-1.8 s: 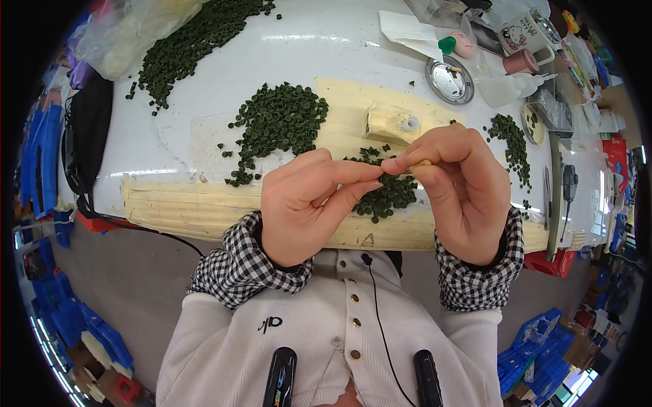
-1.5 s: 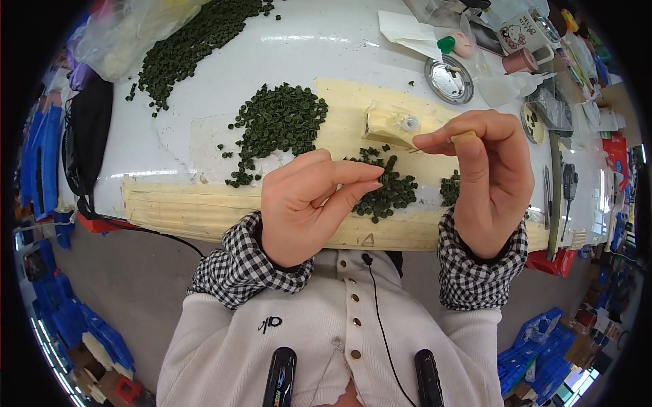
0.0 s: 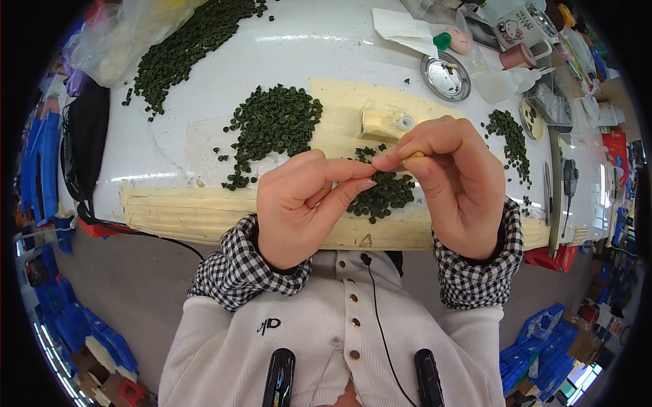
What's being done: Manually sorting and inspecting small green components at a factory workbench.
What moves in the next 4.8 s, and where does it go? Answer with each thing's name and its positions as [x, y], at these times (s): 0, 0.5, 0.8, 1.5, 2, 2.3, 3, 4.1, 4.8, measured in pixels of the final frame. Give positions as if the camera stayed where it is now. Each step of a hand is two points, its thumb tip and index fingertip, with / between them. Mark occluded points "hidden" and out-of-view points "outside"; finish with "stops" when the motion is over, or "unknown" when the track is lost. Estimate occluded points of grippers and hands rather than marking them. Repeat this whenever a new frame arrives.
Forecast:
needle applicator with tan handle: [413, 157] [414, 115] [407, 112] stops
left hand: [359, 185]/[366, 169] [357, 182]/[360, 164] [352, 181]/[358, 160] [355, 185]/[367, 166] [357, 188]/[364, 171] [353, 185]/[356, 159] [353, 185]/[364, 164] [351, 185]/[356, 167] [356, 188]/[356, 167]
right hand: [414, 158]/[409, 150] [422, 120]/[426, 107] [426, 167]/[427, 135] [385, 205]/[378, 176] [387, 209]/[381, 177] [380, 204]/[376, 173] [383, 196]/[377, 167] [382, 199]/[379, 169] [404, 190]/[407, 162]

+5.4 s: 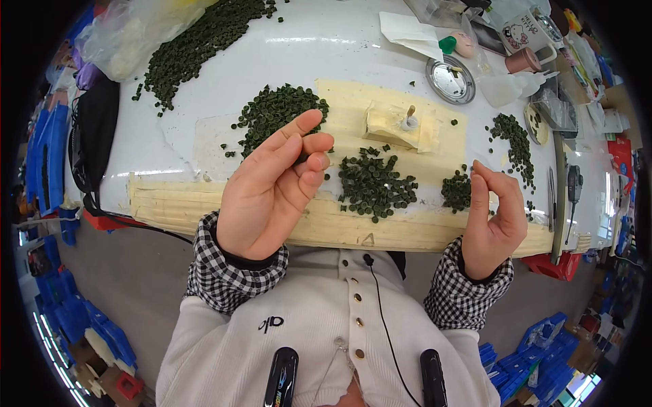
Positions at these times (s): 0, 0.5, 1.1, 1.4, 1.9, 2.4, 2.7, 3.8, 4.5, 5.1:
small dark green conical component: hidden hidden [267, 134] [283, 142] [352, 179] [366, 191] [365, 192] [369, 186] [373, 204] [374, 197]
small dark green disc: hidden hidden hidden hidden [411, 189] [370, 191] [370, 191] [373, 186] hidden hidden
left hand: [285, 135]/[314, 117] [238, 119]/[270, 103] [251, 142]/[275, 114] [266, 152]/[286, 123] [338, 183]/[351, 170] [357, 202]/[364, 174] [356, 201]/[361, 172] [349, 196]/[359, 175] [339, 206]/[367, 188] [351, 206]/[367, 186]
right hand: [475, 178]/[480, 164] [455, 185]/[458, 177] [457, 186]/[460, 179] [456, 181]/[461, 174] [413, 198]/[422, 183] [377, 197]/[384, 187] [375, 198]/[381, 189] [379, 198]/[382, 181] [378, 209]/[386, 201] [379, 197]/[388, 194]

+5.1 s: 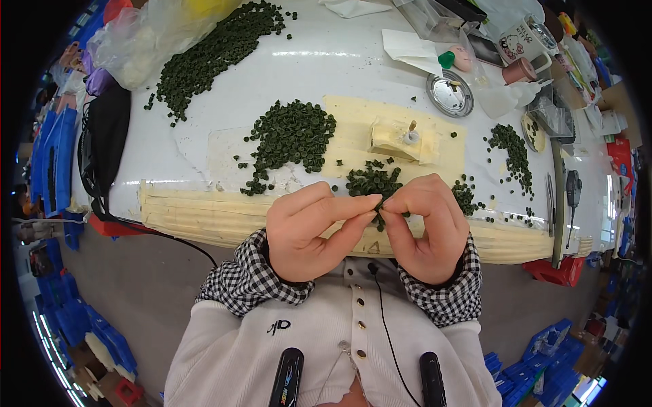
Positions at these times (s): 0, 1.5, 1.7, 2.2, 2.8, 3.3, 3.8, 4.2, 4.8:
small dark green conical component: [379, 206] [368, 195] [369, 195] [366, 190] [368, 192] [367, 190] [397, 202] [397, 198] [387, 176]
small dark green disc: hidden [379, 191] [373, 194] hidden hidden [397, 193] [408, 194] [402, 194] hidden
left hand: [358, 214]/[373, 195] [357, 203]/[359, 185] [359, 204]/[360, 185] [357, 196]/[357, 185] [360, 200]/[363, 193] [360, 199]/[359, 183] [376, 210]/[384, 192] [379, 207]/[384, 190] [366, 185]/[371, 166]
right hand: [384, 206]/[392, 202] [387, 201]/[388, 187] [382, 201]/[384, 187] [375, 202]/[383, 190] [378, 200]/[384, 192] [391, 200]/[394, 183] [413, 191]/[402, 183] [404, 199]/[399, 183] [394, 200]/[391, 165]

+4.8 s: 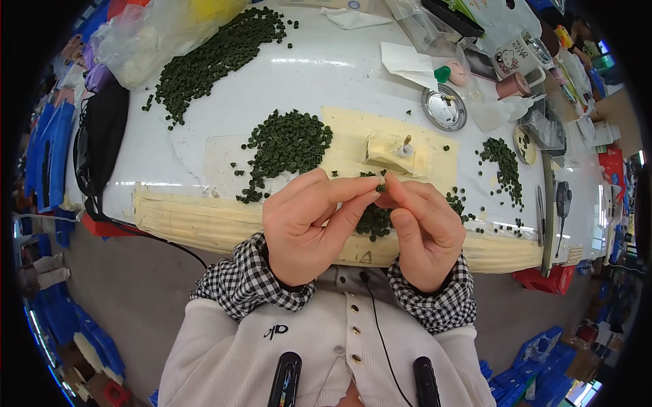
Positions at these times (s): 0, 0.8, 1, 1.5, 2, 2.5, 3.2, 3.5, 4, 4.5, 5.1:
left hand: [361, 196]/[366, 178] [361, 198]/[368, 178] [362, 195]/[367, 178] [358, 196]/[365, 175] [360, 197]/[365, 179] [362, 202]/[365, 188] [360, 201]/[362, 182] [357, 198]/[364, 181] [354, 196]/[359, 177] [353, 199]/[362, 178] [347, 202]/[366, 182]
right hand: [387, 211]/[385, 178] [384, 216]/[381, 188] [385, 214]/[383, 185] [395, 208]/[394, 179] [388, 199]/[391, 182] [386, 198]/[391, 188] [420, 170]/[433, 149] [410, 146]/[419, 131] [384, 195]/[386, 180] [384, 195]/[384, 180] [388, 200]/[387, 185]

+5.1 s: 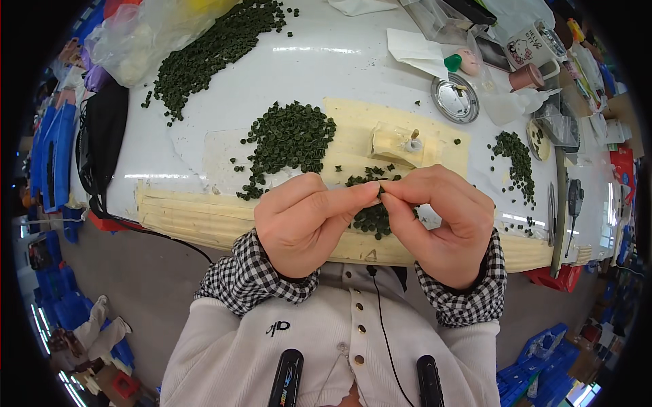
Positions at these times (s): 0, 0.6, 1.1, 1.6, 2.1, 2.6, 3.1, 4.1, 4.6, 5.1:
needle applicator with tan handle: [415, 135] [415, 135] [415, 135] [415, 135] [415, 135] [415, 135] [415, 135] [428, 185] [421, 181] [437, 134]
small dark green conical component: [381, 190] [374, 187] [367, 180] [367, 181] [375, 188] [378, 196] [379, 195] [379, 189] stops
left hand: [351, 199]/[370, 180] [354, 194]/[362, 175] [352, 187]/[353, 169] [351, 189]/[354, 174] [358, 195]/[362, 180] [365, 201]/[362, 192] [365, 201]/[370, 183] [363, 198]/[369, 178] stops
right hand: [393, 199]/[392, 184] [389, 200]/[384, 182] [386, 206]/[378, 176] [383, 208]/[376, 182] [387, 200]/[389, 180] [387, 202]/[389, 191] [387, 203]/[389, 188] [426, 181]/[427, 168] [431, 178]/[422, 166] [446, 131]/[451, 131]

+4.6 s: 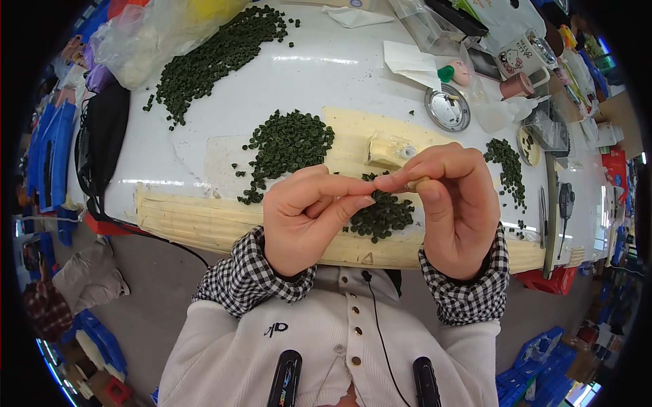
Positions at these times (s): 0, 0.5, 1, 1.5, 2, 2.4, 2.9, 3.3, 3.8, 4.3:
needle applicator with tan handle: [416, 184] [430, 141] [408, 144] stops
right hand: [425, 180]/[416, 170] [438, 138]/[443, 138] [401, 208]/[396, 178] [386, 217]/[376, 187] stops

